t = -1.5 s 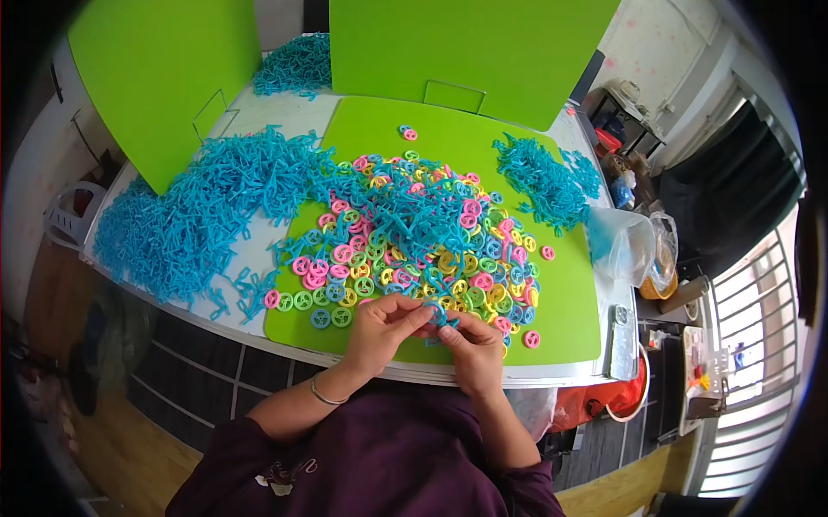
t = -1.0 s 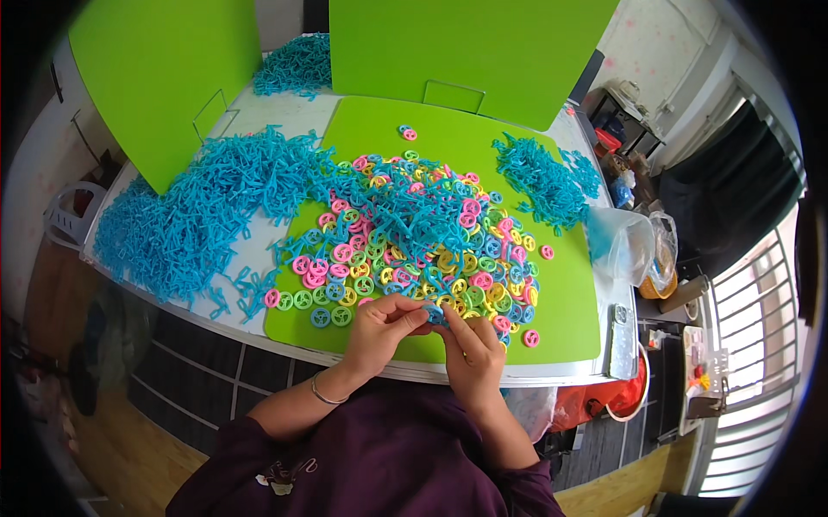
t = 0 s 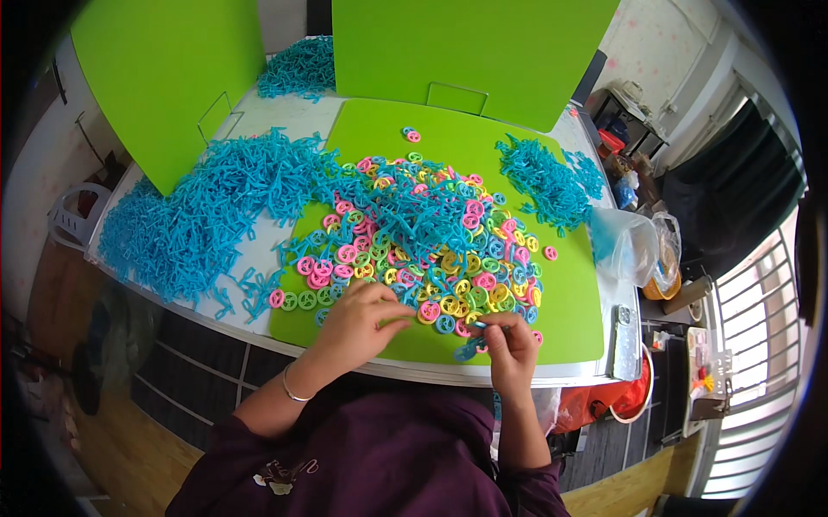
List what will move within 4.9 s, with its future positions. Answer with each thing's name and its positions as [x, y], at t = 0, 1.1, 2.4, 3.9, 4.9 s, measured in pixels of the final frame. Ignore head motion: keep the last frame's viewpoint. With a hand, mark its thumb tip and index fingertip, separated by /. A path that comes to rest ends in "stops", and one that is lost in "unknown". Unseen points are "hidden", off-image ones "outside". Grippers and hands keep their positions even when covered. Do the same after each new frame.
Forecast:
teal plastic toy bike frame: [476, 336] [442, 344] [442, 342] hidden hidden
blue plastic wheel: [464, 352] [445, 369] hidden hidden hidden
left hand: [402, 321]/[405, 307] [416, 329]/[430, 324] [421, 344]/[427, 333] [408, 329]/[414, 304] [412, 319]/[420, 312]
right hand: [487, 328]/[483, 323] [451, 328]/[450, 322] [438, 347]/[446, 334] [440, 339]/[420, 324] [430, 335]/[432, 317]

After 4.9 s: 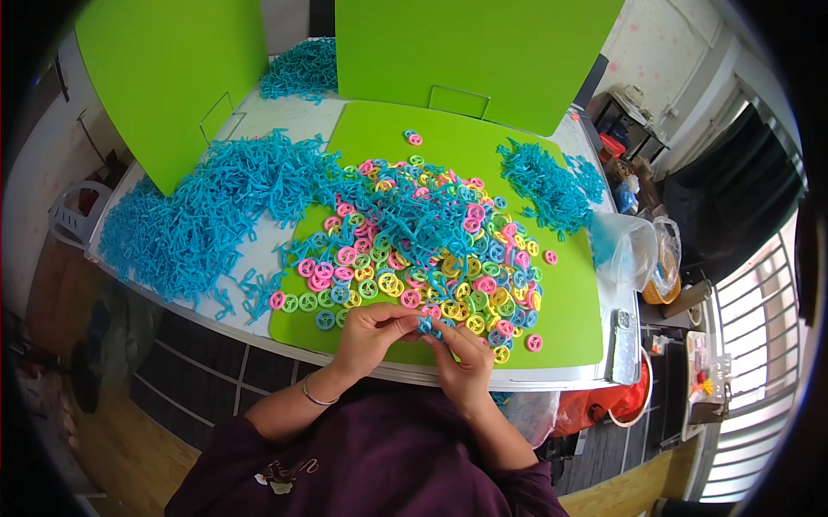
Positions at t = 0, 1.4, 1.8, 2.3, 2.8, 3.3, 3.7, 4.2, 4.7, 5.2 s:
teal plastic toy bike frame: [436, 333] [431, 333] [432, 330] [422, 347] [462, 352] [439, 355] [434, 355] [433, 351] [440, 356] [441, 354]
blue plastic wheel: [424, 324] [423, 324] [423, 322] [418, 327] [454, 374] [437, 376] [435, 374] [433, 368] [439, 369] [439, 372]
blue plastic wheel: [325, 319] [325, 319] [325, 319] [325, 319] [324, 319] [421, 339] [424, 342] [425, 333] [428, 344] [432, 339]
left hand: [412, 321]/[420, 314] [413, 319]/[421, 311] [410, 319]/[418, 313] [410, 313]/[417, 311] [326, 320]/[323, 308] [427, 329]/[427, 334] [427, 330]/[426, 336] [419, 325]/[415, 331] [422, 334]/[418, 339] [425, 335]/[426, 341]
right hand: [430, 338]/[432, 320] [432, 334]/[435, 314] [433, 332]/[438, 312] [440, 359]/[431, 350] [466, 341]/[460, 335] [440, 350]/[440, 346] [431, 349]/[435, 348] [438, 339]/[439, 338] [440, 336]/[441, 339] [444, 334]/[439, 330]

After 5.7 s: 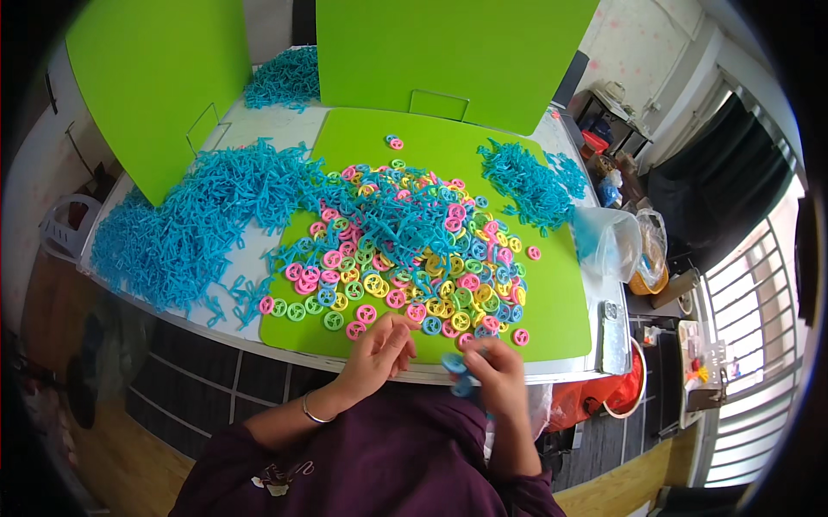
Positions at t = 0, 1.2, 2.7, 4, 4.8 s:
teal plastic toy bike frame: hidden [456, 323] [433, 337] [451, 341] [444, 346]
pink plastic wheel: [415, 311] [415, 314] [422, 332] [446, 361] [443, 369]
pink plastic wheel: [396, 299] [396, 299] [396, 299] [398, 300] [410, 314]
left hand: [409, 331]/[415, 332] [417, 319]/[416, 304] [410, 328]/[416, 325] [398, 308]/[393, 299] [408, 319]/[412, 309]
right hand: [465, 357]/[460, 348] [453, 330]/[453, 317] [428, 342]/[432, 325] [460, 318]/[447, 318] [442, 327]/[435, 320]

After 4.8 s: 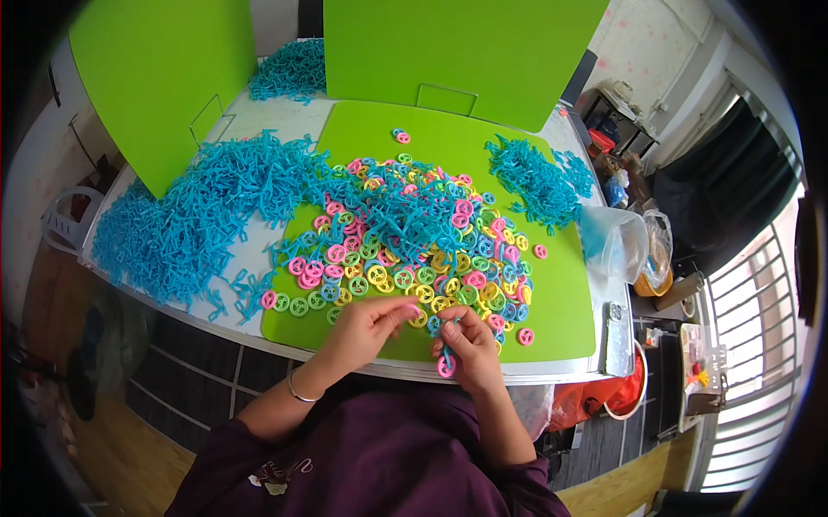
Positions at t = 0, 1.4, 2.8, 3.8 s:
teal plastic toy bike frame: [448, 344] [429, 341] hidden hidden
pink plastic wheel: [446, 367] [424, 359] hidden hidden
pink plastic wheel: [414, 311] [426, 327] hidden hidden
pink plastic wheel: [372, 306] [372, 306] [396, 294] [406, 284]
left hand: [412, 316]/[416, 306] [416, 330]/[428, 313] [402, 303]/[401, 293] [405, 286]/[404, 272]
right hand: [446, 324]/[439, 317] [426, 333]/[424, 317] [456, 270]/[469, 261] [449, 285]/[466, 231]

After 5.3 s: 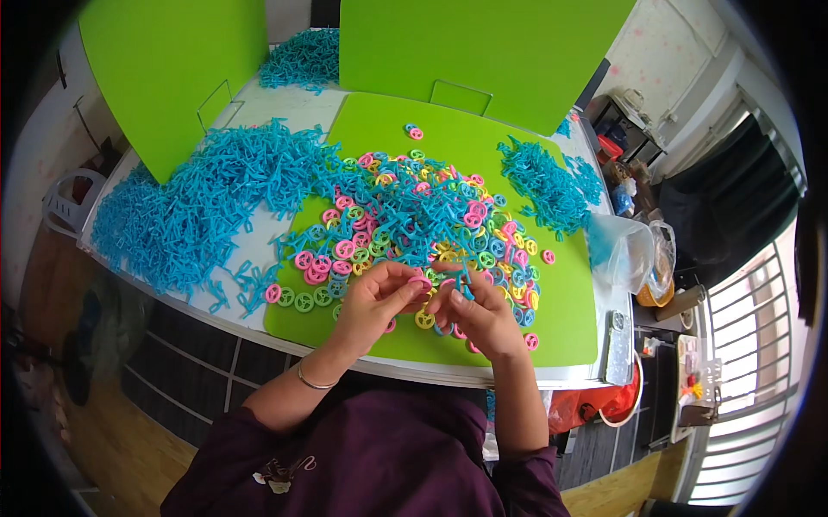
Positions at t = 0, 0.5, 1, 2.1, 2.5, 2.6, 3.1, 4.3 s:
teal plastic toy bike frame: [459, 280] [447, 293] [447, 288] [431, 291] hidden hidden hidden [447, 300]
left hand: [415, 285]/[417, 272] [419, 285]/[414, 281] [421, 288]/[427, 295] [409, 284]/[412, 285] [408, 280]/[413, 282] [407, 281]/[412, 283] [415, 290]/[419, 288] [423, 291]/[435, 283]
right hand: [449, 293]/[437, 264] [432, 304]/[431, 281] [440, 297]/[446, 281] [435, 301]/[433, 286] [436, 305]/[430, 292] [436, 305]/[428, 292] [442, 315]/[425, 296] [458, 285]/[449, 282]

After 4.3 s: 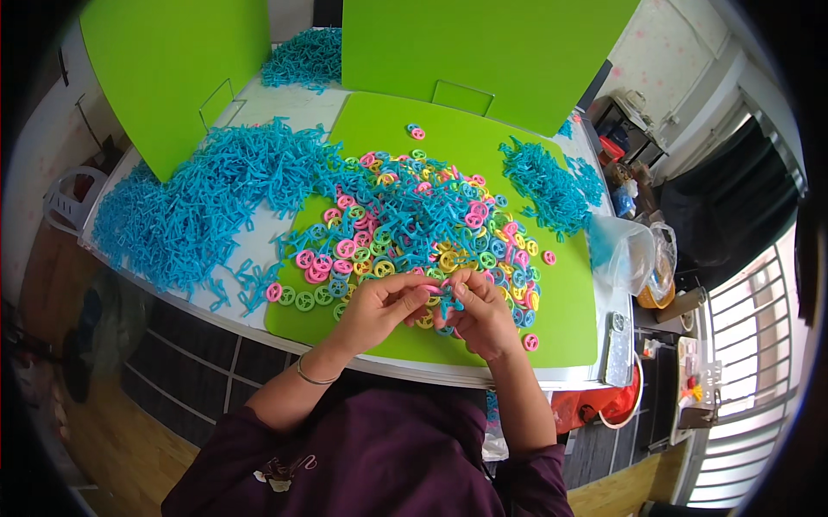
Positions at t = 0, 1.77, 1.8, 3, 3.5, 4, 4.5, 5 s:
pink plastic wheel: [431, 288] [429, 286] [433, 286] [431, 289] [512, 385] hidden hidden hidden
teal plastic toy bike frame: [448, 300] [463, 288] [459, 288] [441, 295] [532, 392] hidden hidden hidden
pink plastic wheel: [387, 322] [387, 322] [387, 322] [387, 322] [387, 322] [387, 322] [381, 317] [412, 296]
left hand: [424, 291]/[436, 283] [420, 280]/[426, 280] [423, 281]/[430, 280] [422, 287]/[429, 278] [354, 309]/[353, 283] [384, 302]/[369, 293] [399, 314]/[387, 294] [401, 294]/[405, 287]
right hand: [459, 285]/[450, 282] [461, 289]/[458, 283] [455, 292]/[452, 284] [438, 301]/[439, 279] [517, 398]/[523, 377] [463, 368]/[466, 338] [446, 293]/[449, 271] [437, 310]/[440, 297]

